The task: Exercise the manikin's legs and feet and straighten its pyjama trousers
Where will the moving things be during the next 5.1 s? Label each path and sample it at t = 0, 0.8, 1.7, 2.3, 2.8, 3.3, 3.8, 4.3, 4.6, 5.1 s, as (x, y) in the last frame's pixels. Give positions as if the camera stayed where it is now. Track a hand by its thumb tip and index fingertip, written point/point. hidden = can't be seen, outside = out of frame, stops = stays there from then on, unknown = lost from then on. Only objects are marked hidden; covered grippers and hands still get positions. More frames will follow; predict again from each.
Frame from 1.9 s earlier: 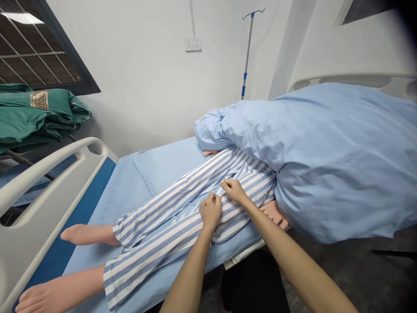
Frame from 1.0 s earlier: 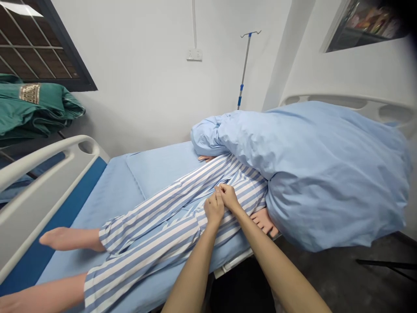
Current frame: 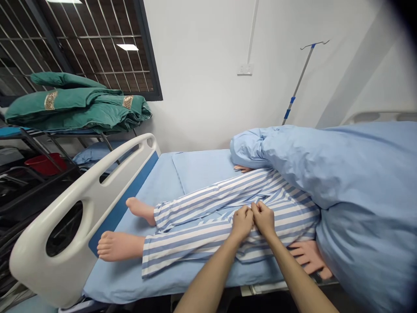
left hand: (248, 210)/(253, 215) (166, 226)/(168, 231) (167, 229)/(169, 230) (161, 224)/(158, 232) (166, 217)/(173, 220) unknown
right hand: (254, 203)/(260, 214) (249, 207)/(255, 215) (163, 218)/(168, 226) (167, 216)/(168, 227) (170, 213)/(171, 224) (166, 207)/(170, 218) (176, 219)/(176, 228) (179, 215)/(179, 227) (180, 216)/(181, 226) (180, 214)/(183, 225)

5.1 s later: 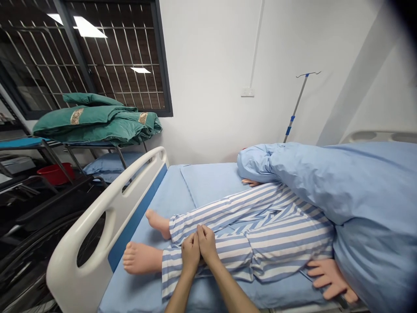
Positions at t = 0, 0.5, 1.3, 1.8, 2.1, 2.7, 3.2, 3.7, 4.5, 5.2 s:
left hand: (198, 233)/(199, 245) (200, 237)/(199, 249) (205, 224)/(204, 234) (207, 229)/(205, 240) (209, 234)/(204, 246) (215, 239)/(209, 250) (220, 218)/(219, 227) (222, 222)/(220, 231) (225, 224)/(221, 234) (228, 213)/(227, 224)
right hand: (199, 227)/(202, 239) (205, 231)/(208, 241) (208, 224)/(212, 235) (209, 221)/(212, 232) (219, 218)/(223, 229) (218, 220)/(223, 230) (222, 219)/(226, 230) (229, 220)/(234, 232) (229, 222)/(234, 233) (234, 220)/(237, 232)

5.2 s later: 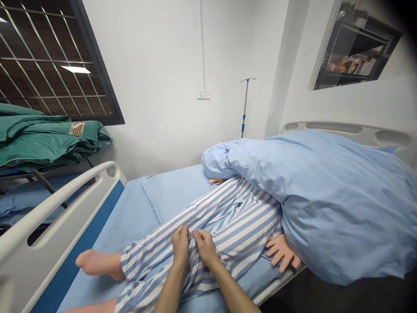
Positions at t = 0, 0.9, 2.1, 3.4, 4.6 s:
left hand: (188, 225)/(187, 238) (195, 233)/(191, 245) (201, 228)/(202, 239) (219, 233)/(215, 246) (220, 220)/(221, 232)
right hand: (194, 231)/(199, 242) (202, 233)/(209, 245) (204, 228)/(202, 239) (219, 213)/(224, 225) (236, 216)/(241, 227)

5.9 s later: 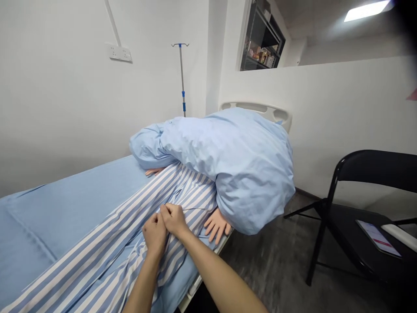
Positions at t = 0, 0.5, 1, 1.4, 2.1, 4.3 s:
left hand: (163, 214)/(162, 226) (163, 215)/(161, 227) (159, 220)/(160, 231) outside outside outside
right hand: (163, 207)/(168, 217) (171, 185)/(179, 194) (177, 195)/(182, 203) (175, 198)/(183, 204) (167, 214)/(174, 217) outside

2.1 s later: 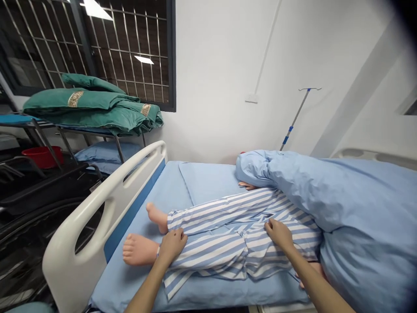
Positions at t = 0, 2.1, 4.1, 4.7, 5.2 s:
left hand: (184, 235)/(184, 238) (154, 230)/(163, 226) (158, 218)/(170, 212) (162, 224)/(163, 215) (162, 225)/(161, 223)
right hand: (268, 223)/(272, 229) (170, 230)/(170, 217) (175, 213)/(176, 201) (176, 223)/(175, 213) (175, 227)/(175, 217)

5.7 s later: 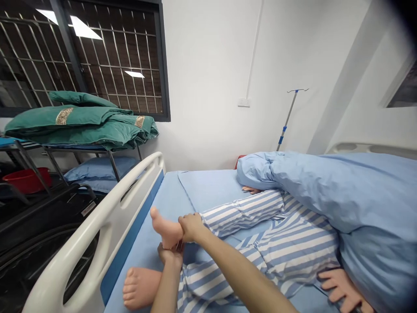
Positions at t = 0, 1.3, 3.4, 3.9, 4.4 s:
right hand: (183, 238)/(181, 224) (228, 147)/(227, 145) (183, 247)/(182, 233) (195, 218)/(191, 203) (249, 136)/(244, 127)

